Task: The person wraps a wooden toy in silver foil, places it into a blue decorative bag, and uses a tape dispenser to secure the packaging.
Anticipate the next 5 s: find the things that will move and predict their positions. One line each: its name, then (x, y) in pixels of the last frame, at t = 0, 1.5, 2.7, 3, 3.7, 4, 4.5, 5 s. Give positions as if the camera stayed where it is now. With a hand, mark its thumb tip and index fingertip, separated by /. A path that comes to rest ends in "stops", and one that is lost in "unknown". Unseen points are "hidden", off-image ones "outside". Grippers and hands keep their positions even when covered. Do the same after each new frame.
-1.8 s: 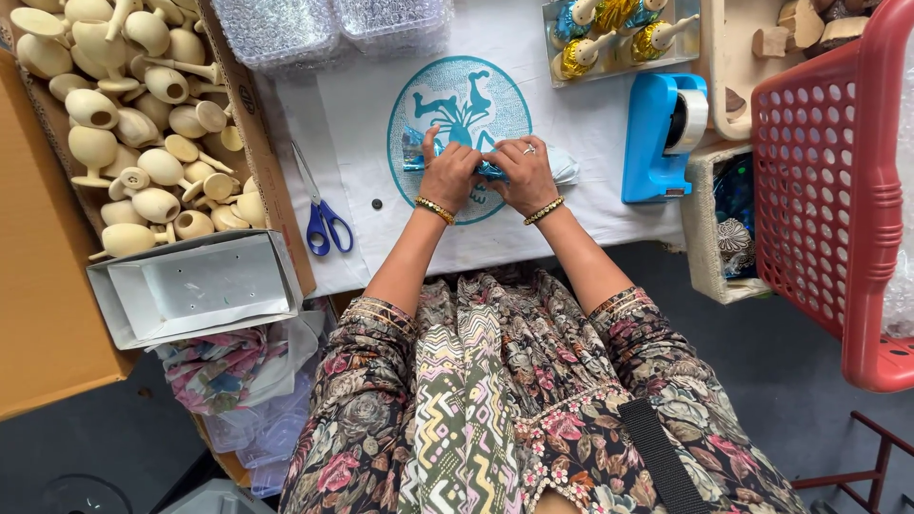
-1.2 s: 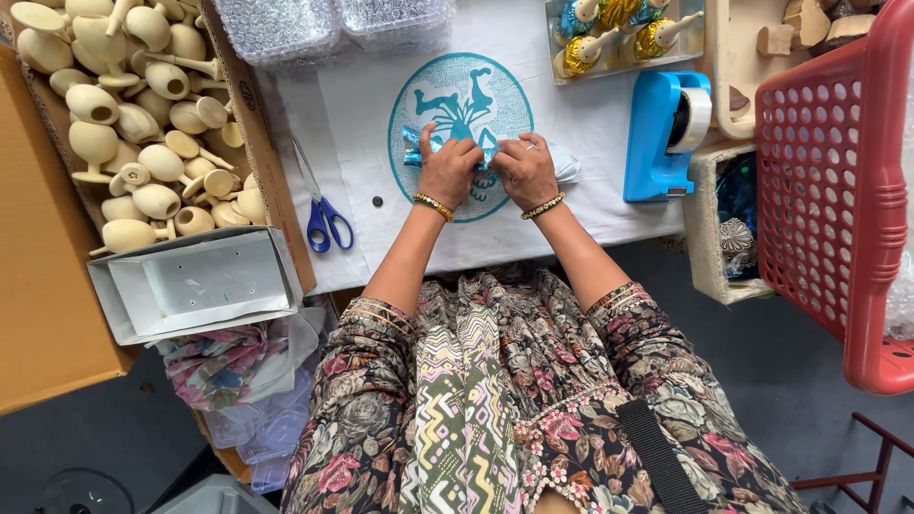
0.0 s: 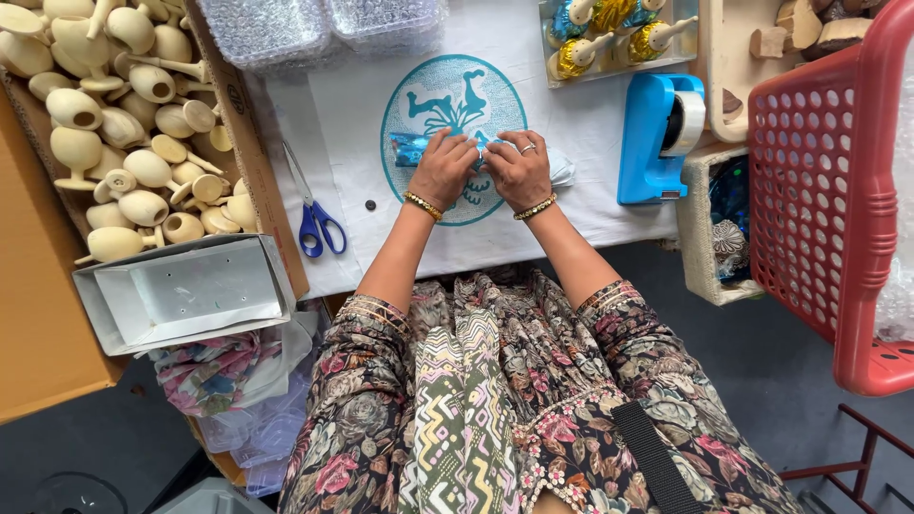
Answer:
right hand: (483, 164)/(485, 152) (667, 198)/(697, 188) (494, 173)/(495, 168) (489, 150)/(486, 153) (489, 149)/(498, 136) (490, 153)/(500, 137) (491, 147)/(499, 133) (507, 173)/(498, 143)

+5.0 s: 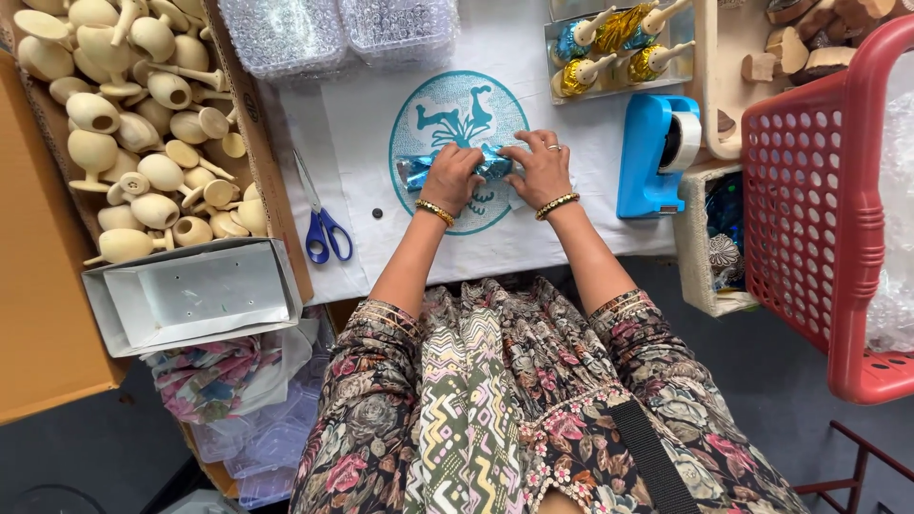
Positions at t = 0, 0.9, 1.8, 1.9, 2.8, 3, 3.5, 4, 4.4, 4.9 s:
wooden toy wrapped in blue foil: (454, 167) (456, 172) (448, 180) (447, 178) (449, 151) (456, 131) (454, 126) (446, 126) (448, 122) (449, 119)
left hand: (483, 182)/(480, 162) (479, 177)/(477, 162) (470, 193)/(488, 167) (469, 194)/(486, 171) (478, 201)/(476, 188) (477, 184)/(468, 175) (482, 180)/(466, 170) (482, 181)/(474, 164) stops
right hand: (508, 184)/(500, 154) (505, 185)/(487, 172) (499, 184)/(489, 168) (500, 182)/(493, 172) (495, 176)/(496, 162) (495, 176)/(498, 166) (487, 176)/(493, 170) (489, 172)/(494, 153) stops

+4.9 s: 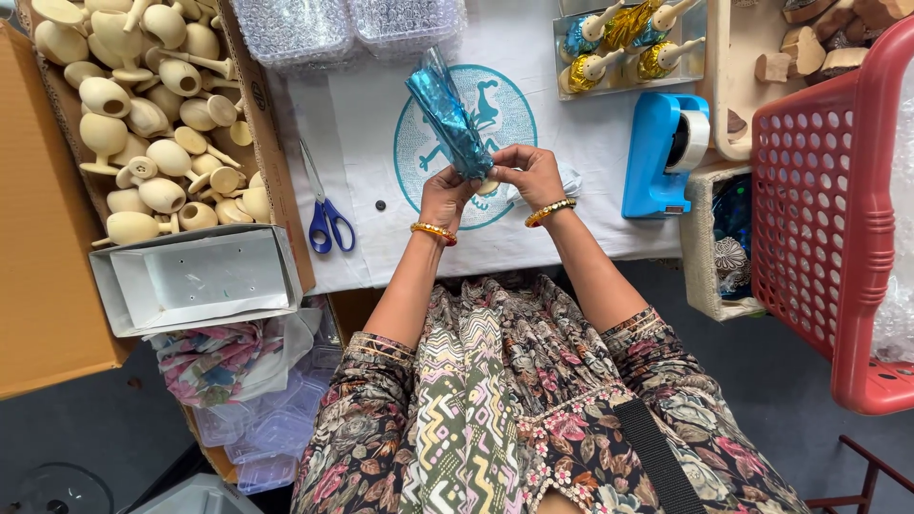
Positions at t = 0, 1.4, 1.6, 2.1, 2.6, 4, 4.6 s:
wooden toy wrapped in blue foil: (451, 120) (447, 91) (476, 76) (501, 88) (523, 87) (484, 83) (485, 64)
left hand: (478, 182)/(475, 164) (481, 157)/(475, 148) (480, 156)/(478, 151) (487, 172)/(490, 152) (496, 162)/(492, 150) (502, 158)/(500, 152) (503, 146)/(502, 142)
right hand: (492, 170)/(491, 159) (484, 166)/(488, 147) (492, 157)/(490, 147) (496, 175)/(491, 161) (501, 162)/(504, 151) (517, 151)/(516, 145) (510, 152)/(522, 140)

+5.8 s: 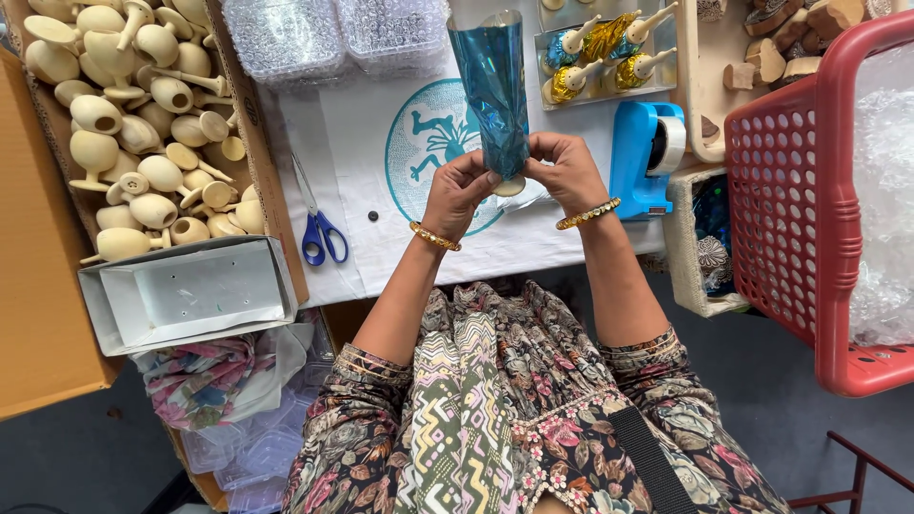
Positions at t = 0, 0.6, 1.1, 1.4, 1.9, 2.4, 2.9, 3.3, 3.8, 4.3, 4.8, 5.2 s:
wooden toy wrapped in blue foil: (494, 100) (484, 79) (510, 94) (502, 92) (472, 125) (545, 71) (515, 83) (499, 96) (487, 98) (461, 97) (452, 99) (475, 106)
left hand: (496, 175)/(499, 165) (491, 158)/(494, 155) (506, 166)/(506, 164) (510, 165)/(508, 165) (498, 161)/(484, 171) (491, 157)/(491, 145) (513, 164)/(512, 152) (511, 170)/(514, 160) (506, 175)/(512, 169) (492, 171)/(500, 159) (479, 170)/(488, 160) (496, 173)/(508, 169)
right hand: (513, 161)/(513, 158) (542, 150)/(546, 138) (521, 171)/(523, 157) (521, 171)/(524, 157) (509, 183)/(509, 166) (529, 155)/(524, 148) (520, 161)/(520, 150) (535, 158)/(529, 152) (528, 164)/(527, 161) (516, 179)/(512, 164) (542, 187)/(541, 168) (646, 203)/(655, 192)

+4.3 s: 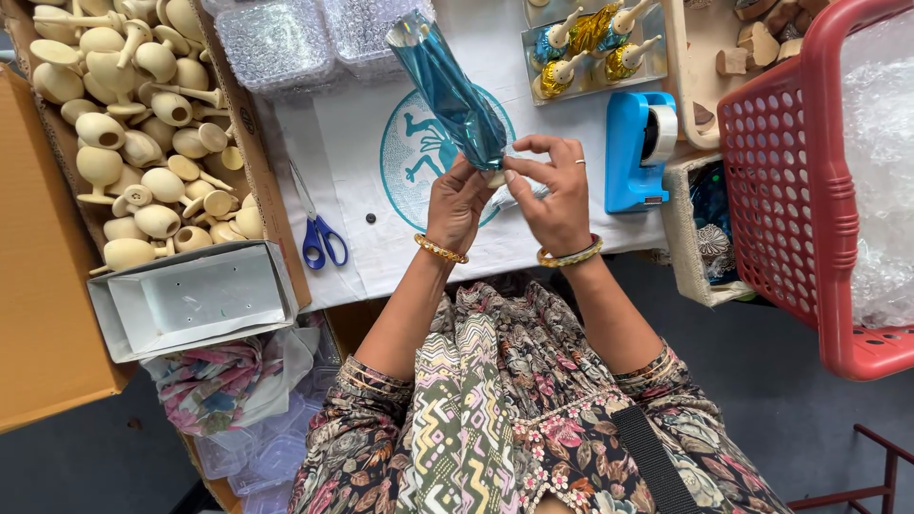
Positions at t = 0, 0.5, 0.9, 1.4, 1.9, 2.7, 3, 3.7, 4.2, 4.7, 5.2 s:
wooden toy wrapped in blue foil: (451, 97) (445, 99) (468, 105) (491, 108) (496, 105) (496, 107) (486, 108) (490, 114) (497, 119) (475, 130) (469, 147)
left hand: (487, 170)/(495, 158) (475, 169)/(484, 158) (492, 172)/(504, 166) (508, 175)/(521, 172) (511, 175)/(526, 172) (511, 180)/(524, 169) (507, 180)/(515, 165) (509, 187)/(518, 175) (509, 186)/(516, 171) (505, 180)/(502, 163) (487, 181)/(486, 169)
right hand: (510, 177)/(505, 163) (539, 184)/(536, 164) (651, 193)/(660, 182) (650, 190)/(651, 186) (641, 206)/(670, 201) (544, 197)/(547, 189) (529, 185)/(533, 171) (522, 188)/(545, 166) (527, 179)/(553, 165) (517, 184)/(520, 168) (504, 194)/(535, 133)

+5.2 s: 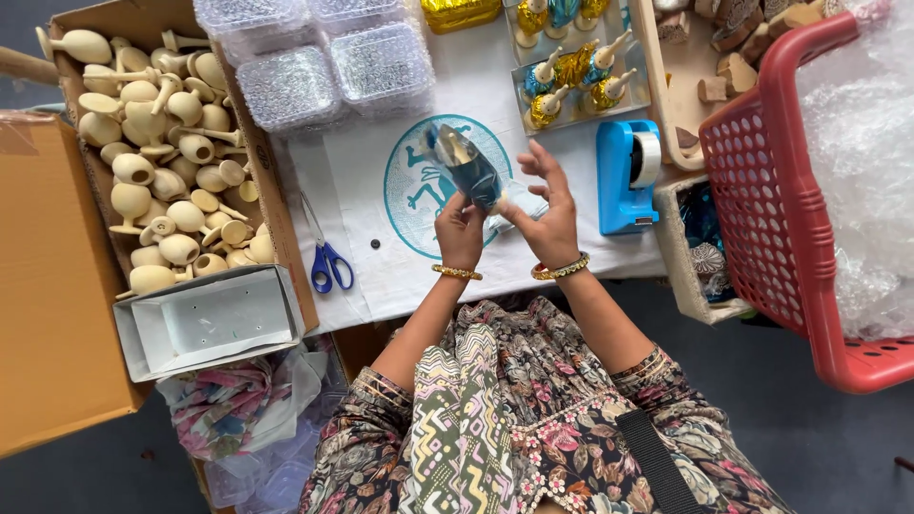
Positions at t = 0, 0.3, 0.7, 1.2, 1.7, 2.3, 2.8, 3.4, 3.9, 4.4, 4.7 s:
wooden toy wrapped in blue foil: (467, 167) (488, 171) (478, 167) (483, 176) (485, 185) (487, 182) (490, 185) (493, 185) (497, 183) (496, 186) (494, 190)
left hand: (484, 199)/(483, 187) (498, 223)/(494, 214) (483, 187)/(451, 126) (469, 157)/(470, 152) (482, 161)/(478, 162) (491, 164)/(467, 164) (494, 170)/(483, 155) (500, 175)/(493, 171) (504, 176)/(497, 173) (503, 181)/(500, 176) (497, 179)/(498, 177)
right hand: (498, 206)/(525, 150) (484, 201)/(502, 153) (484, 193)/(484, 168) (480, 200)/(478, 171) (487, 174)/(489, 155) (493, 168)/(495, 162) (503, 166)/(493, 161) (505, 159)/(501, 153) (514, 171)/(512, 157) (504, 166)/(500, 157) (499, 168)/(506, 146)

